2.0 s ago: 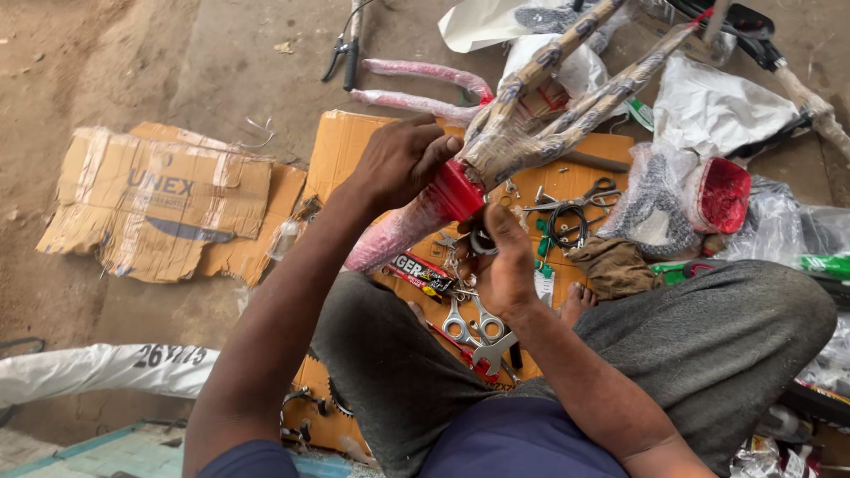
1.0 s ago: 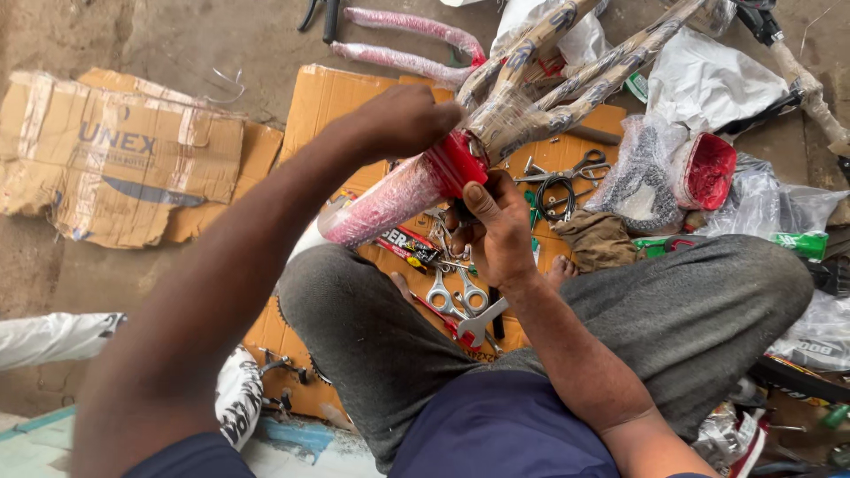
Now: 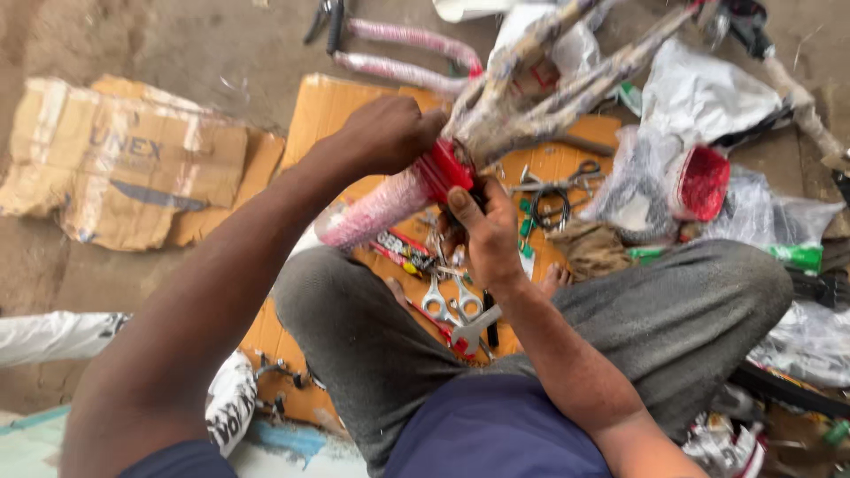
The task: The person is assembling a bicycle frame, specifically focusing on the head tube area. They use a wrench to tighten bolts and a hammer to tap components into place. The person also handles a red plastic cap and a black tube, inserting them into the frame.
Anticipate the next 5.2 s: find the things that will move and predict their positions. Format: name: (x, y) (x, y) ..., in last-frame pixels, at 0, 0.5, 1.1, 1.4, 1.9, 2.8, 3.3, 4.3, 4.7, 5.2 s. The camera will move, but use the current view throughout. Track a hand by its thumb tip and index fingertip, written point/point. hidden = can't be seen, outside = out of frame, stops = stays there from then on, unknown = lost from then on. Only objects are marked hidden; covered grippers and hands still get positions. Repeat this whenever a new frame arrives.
red bicycle frame in protective wrap: (483, 130) (485, 125) (494, 129) (492, 126) (494, 138) (494, 139) (489, 137) (501, 132) stops
black bearing cup with lock ring: (453, 216) (452, 215) (482, 204) (466, 219) (475, 206) (475, 210) (471, 206) (483, 201) stops
left hand: (445, 120)/(423, 135) (447, 117)/(417, 137) (425, 134)/(437, 122) (438, 126)/(427, 133) (435, 130)/(421, 132) (429, 140)/(434, 135) (439, 129)/(414, 142) (448, 125)/(426, 136) (430, 125)/(426, 125) (440, 123)/(424, 128)
right hand: (458, 189)/(453, 187) (458, 190)/(452, 187) (454, 198)/(472, 186) (469, 189)/(465, 197) (446, 206)/(462, 193) (446, 207)/(468, 199) (438, 202)/(465, 195) (450, 194)/(478, 189) (447, 198)/(472, 192) (448, 191)/(477, 199)

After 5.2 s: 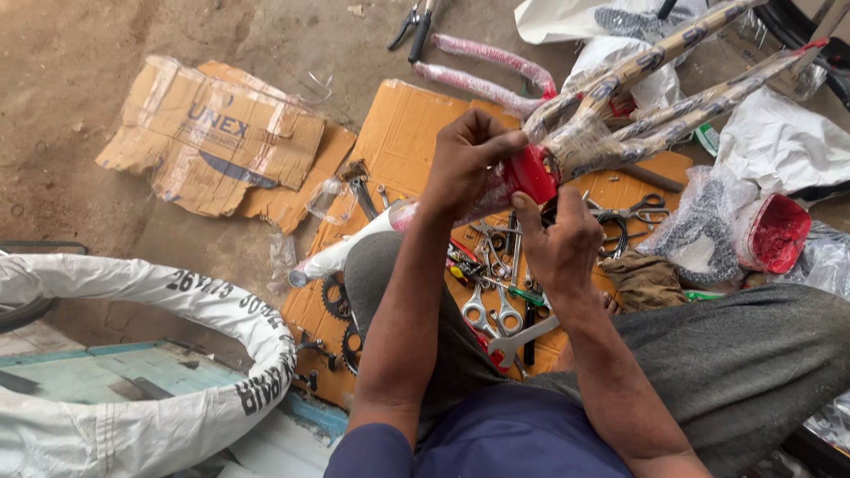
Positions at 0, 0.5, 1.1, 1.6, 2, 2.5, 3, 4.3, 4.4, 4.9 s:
white cardboard sleeve: (372, 230) (375, 228) (377, 229) (377, 230) (379, 227) (374, 230) (372, 233) (393, 219) stops
left hand: (521, 131)/(503, 135) (520, 132)/(509, 136) (541, 131)/(519, 134) (530, 134)/(509, 139) (525, 137)/(513, 142) (522, 134)/(521, 131) (524, 138)/(520, 138) (521, 131)/(520, 132) (531, 133)/(516, 136) (527, 135)/(530, 129)

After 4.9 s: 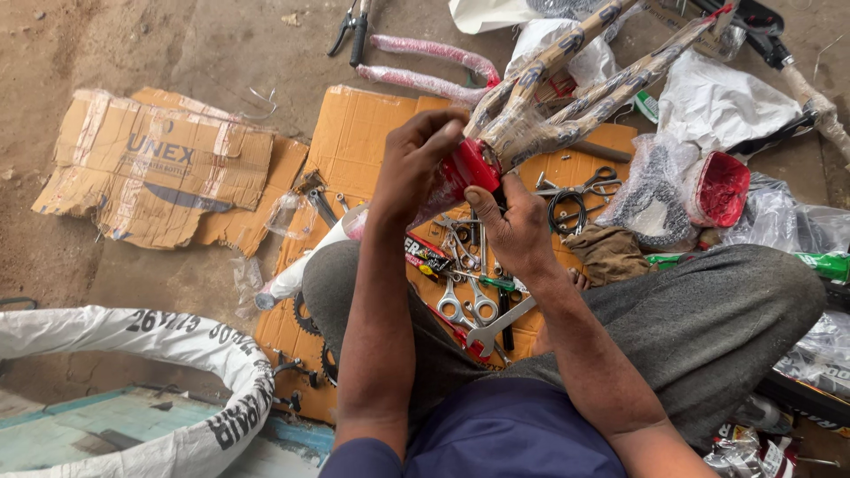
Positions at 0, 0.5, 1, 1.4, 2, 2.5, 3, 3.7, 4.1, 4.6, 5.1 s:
red bicycle frame in protective wrap: (513, 138) (515, 141) (522, 122) (463, 96) (488, 130) (500, 210) (403, 132) (246, 123) (243, 134) (244, 158) (227, 158)
white cardboard sleeve: (332, 236) (336, 238) (374, 215) (324, 215) (254, 202) (317, 232) (356, 205) (413, 167) (410, 151) (413, 157) (371, 148)
black bearing cup with lock ring: (499, 198) (504, 237) (506, 259) (508, 271) hidden hidden hidden hidden hidden hidden hidden
left hand: (457, 128)/(461, 121) (438, 137)/(427, 132) (516, 184)/(493, 132) (464, 117)/(412, 42) (442, 197)/(442, 146) (458, 206)/(482, 170) (369, 113)/(365, 95) (152, 56)/(114, 71) (231, 117)/(220, 113) (306, 196)/(286, 187) (346, 129)/(339, 134)
right hand: (472, 196)/(484, 201) (503, 188)/(489, 207) (497, 200)/(484, 205) (506, 254)/(506, 256) (506, 151)/(504, 150) (496, 169)/(511, 165) (430, 213)/(440, 198) (454, 223)/(451, 157) (431, 180)/(433, 134) (447, 188)/(447, 150) (377, 171)/(378, 135)

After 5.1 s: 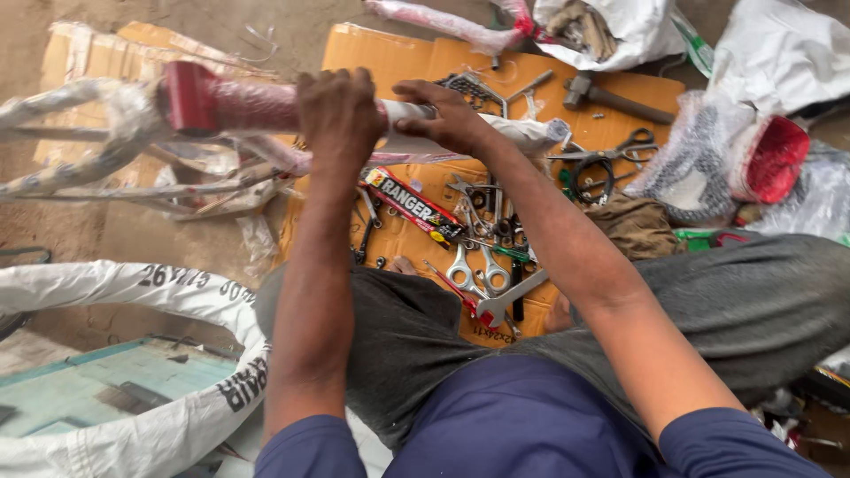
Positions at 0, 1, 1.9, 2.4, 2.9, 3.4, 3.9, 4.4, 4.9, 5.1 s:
red bicycle frame in protective wrap: (239, 117) (251, 114) (262, 95) (259, 107) (254, 106) (255, 101) (259, 114) (263, 104) (277, 93) (286, 102)
white cardboard sleeve: (406, 116) (522, 101) (252, 208) stops
left hand: (367, 85)/(359, 92) (427, 119)/(391, 109) (417, 114)/(400, 101) (405, 117)/(402, 117) (414, 118)/(406, 116) (419, 116)/(406, 114) (457, 125)/(448, 110) (439, 118)/(436, 118) (455, 117)/(452, 104) (480, 130)/(473, 100)
right hand: (399, 133)/(400, 92) (612, 78)/(599, 80) (462, 152)/(464, 144) (502, 106)/(502, 111) (497, 112)/(493, 110) (465, 146)/(469, 96) (541, 115)/(544, 98) (545, 185)/(544, 178) (544, 284)/(536, 278) (544, 273)/(537, 267)

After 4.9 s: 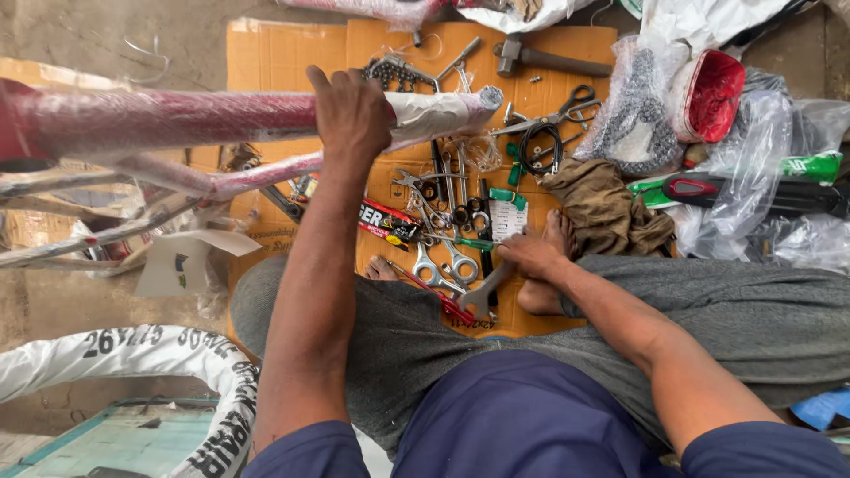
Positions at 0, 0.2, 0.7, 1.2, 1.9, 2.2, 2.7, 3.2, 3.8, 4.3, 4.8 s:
red bicycle frame in protective wrap: (173, 130) (186, 138) (174, 106) (179, 105) (175, 115) (186, 127) (182, 119) stops
large flat steel wrench: (491, 283) (489, 272) (492, 289) (584, 144) (508, 113) (510, 121) (507, 135) (550, 98) (532, 104) (546, 110) (534, 93)
left hand: (381, 114)/(374, 100) (411, 122)/(395, 92) (382, 110)/(377, 99) (384, 109)/(382, 105) (391, 106)/(388, 103) (392, 107)/(390, 102) (392, 109)/(393, 107) (395, 105)/(393, 107) (397, 107)/(394, 108) (394, 111)/(389, 113) (391, 109)/(388, 105)
right hand: (514, 259)/(505, 255) (511, 248)/(504, 244) (519, 291)/(520, 274) (527, 154)/(535, 154) (517, 144)/(531, 134) (527, 150)/(535, 145) (524, 154)/(534, 145) (534, 153)/(543, 141) (531, 140)/(540, 128) (528, 156)/(536, 146) (529, 143)/(537, 132)

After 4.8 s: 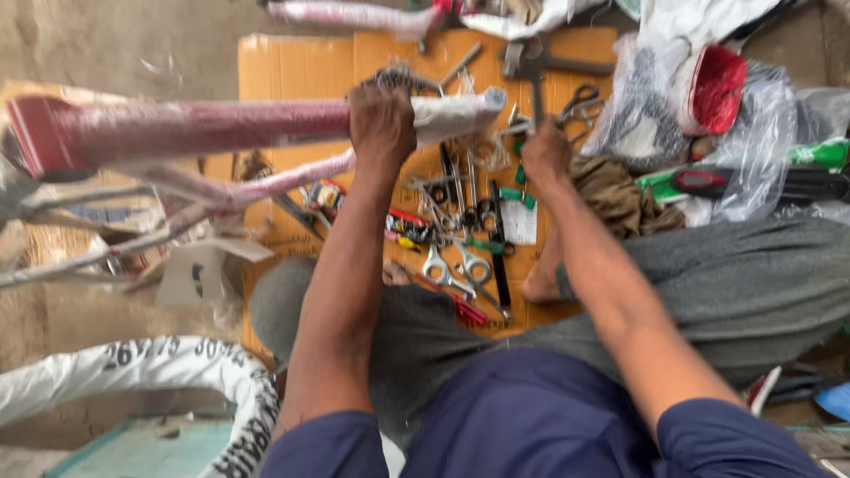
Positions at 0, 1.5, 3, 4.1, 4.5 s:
red bicycle frame in protective wrap: (199, 135) (207, 144) (207, 158) (200, 170) (201, 171)
large flat steel wrench: (537, 96) (525, 99) (485, 201) stops
right hand: (533, 145)/(541, 134) (528, 137)/(540, 124) (494, 139)/(501, 113) (482, 85)/(479, 86) (503, 106)/(501, 86)

